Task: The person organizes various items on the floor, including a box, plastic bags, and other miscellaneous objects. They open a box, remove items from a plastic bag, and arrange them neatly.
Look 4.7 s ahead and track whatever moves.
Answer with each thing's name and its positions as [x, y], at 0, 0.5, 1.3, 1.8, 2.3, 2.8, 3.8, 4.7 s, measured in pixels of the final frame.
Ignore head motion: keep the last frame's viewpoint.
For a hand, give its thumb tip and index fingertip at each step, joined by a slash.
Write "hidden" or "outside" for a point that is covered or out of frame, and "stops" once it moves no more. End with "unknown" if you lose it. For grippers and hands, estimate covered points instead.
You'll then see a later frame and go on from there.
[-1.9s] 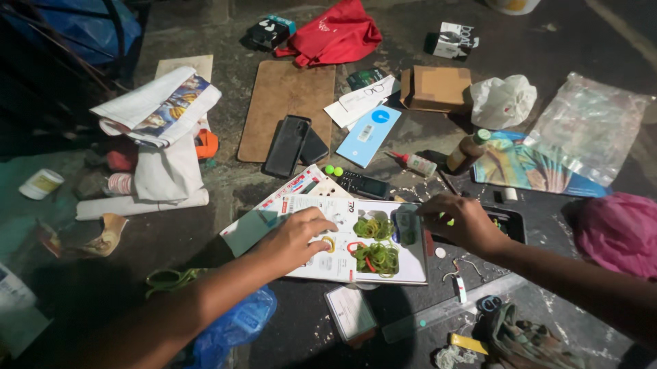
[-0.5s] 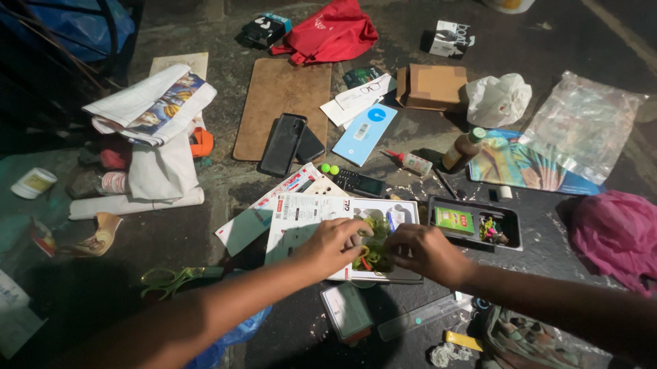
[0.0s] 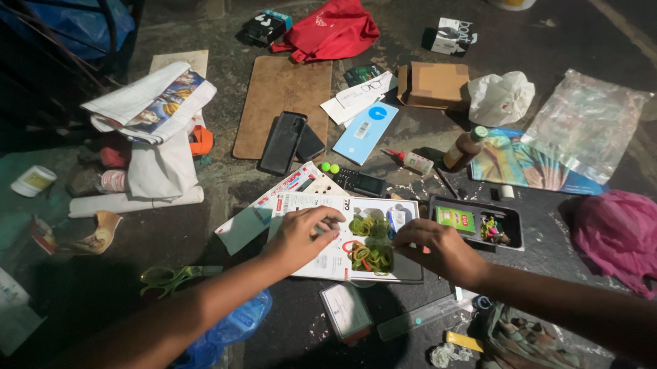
left hand: [338, 239]/[340, 220] [321, 292]/[341, 203] [312, 298]/[335, 216] [336, 300]/[344, 211] [352, 290]/[359, 201] stops
right hand: [400, 253]/[392, 243] [413, 218]/[414, 207] [423, 228]/[416, 225] [422, 234]/[418, 218] [427, 233]/[427, 203] [399, 303]/[368, 253] [421, 289]/[400, 247] [415, 270]/[404, 255]

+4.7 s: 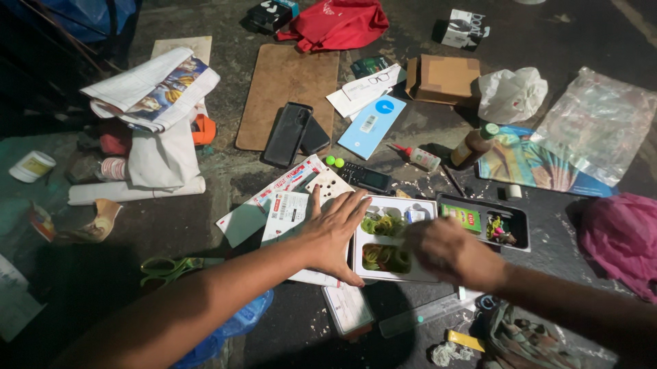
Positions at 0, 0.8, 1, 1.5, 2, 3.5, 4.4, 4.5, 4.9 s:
bunch of green rubber bands: [383, 224] [380, 224] [379, 223] [379, 223] [379, 223] [391, 208] [382, 251] stops
right hand: [419, 268]/[409, 253] [424, 251]/[392, 233] [412, 244]/[396, 236] [409, 291]/[389, 259] [402, 270]/[389, 256] [398, 206]/[395, 200] [389, 254]/[378, 246] [383, 258]/[372, 246] [402, 239]/[388, 229]

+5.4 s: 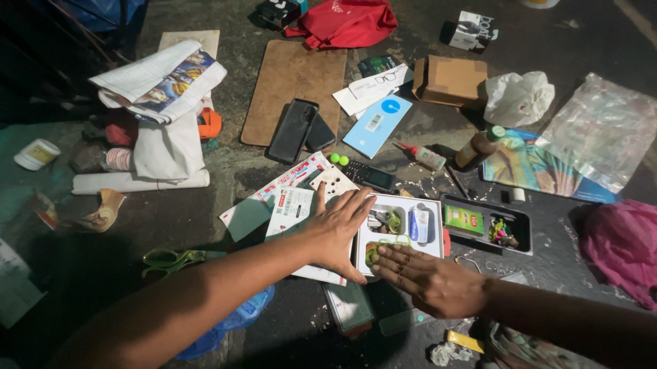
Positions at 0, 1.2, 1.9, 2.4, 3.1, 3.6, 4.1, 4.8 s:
right hand: [409, 292]/[378, 263] [401, 228]/[399, 214] [418, 217]/[415, 213] [407, 258]/[411, 251] [403, 218]/[400, 213] [397, 223]/[396, 216] [416, 255]/[407, 247] [417, 269]/[392, 254]

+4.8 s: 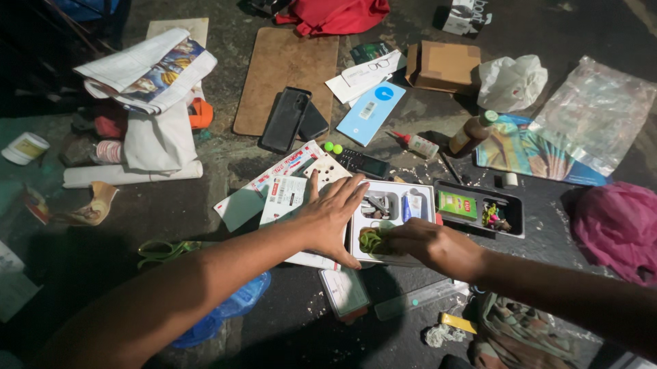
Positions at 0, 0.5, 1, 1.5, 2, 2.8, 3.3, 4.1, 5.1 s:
right hand: [412, 254]/[387, 240] [405, 248]/[392, 243] [412, 243]/[400, 234] [395, 230]/[380, 227] [411, 234]/[403, 224] [413, 246]/[404, 239] [408, 257]/[390, 235] [402, 256]/[384, 250] [429, 272]/[409, 261]

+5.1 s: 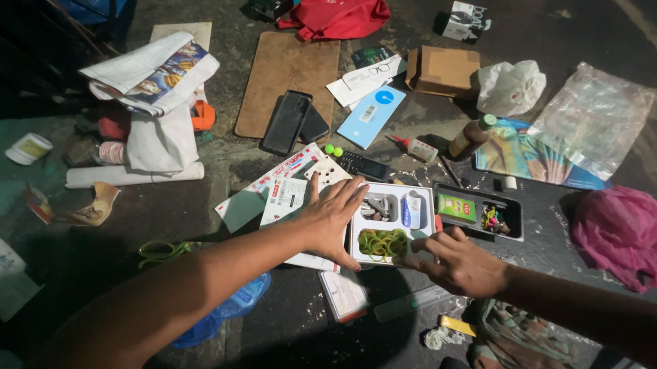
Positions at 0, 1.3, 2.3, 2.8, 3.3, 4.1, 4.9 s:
right hand: [429, 273]/[409, 262] [426, 258]/[409, 247] [410, 242]/[402, 233] [406, 268]/[381, 263] [414, 275]/[404, 262] [423, 262]/[391, 257] [441, 202]/[445, 196]

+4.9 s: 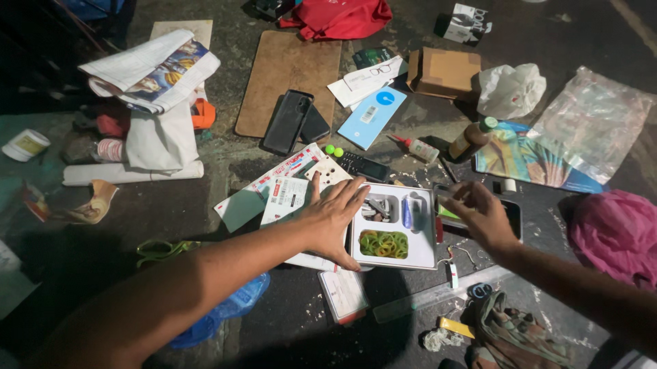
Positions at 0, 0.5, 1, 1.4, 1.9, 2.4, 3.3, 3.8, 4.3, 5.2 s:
bunch of green rubber bands: [383, 244] [384, 244] [384, 244] [386, 239] [378, 235] [378, 234] [369, 246] [369, 247] [355, 244] [352, 243]
left hand: [353, 273]/[363, 186] [349, 276]/[370, 187] [331, 278]/[352, 187] [314, 282]/[339, 190] [323, 275]/[336, 179] [322, 276]/[342, 182] [326, 272]/[340, 193] [328, 275]/[348, 195] stops
right hand: [442, 204]/[446, 198] [430, 218]/[421, 227] [430, 219]/[420, 224] [434, 217]/[428, 227] [434, 221]/[426, 233] [430, 225]/[425, 229] [422, 230]/[412, 235] [415, 233]/[424, 204] [390, 297]/[362, 249] [392, 300]/[360, 254]

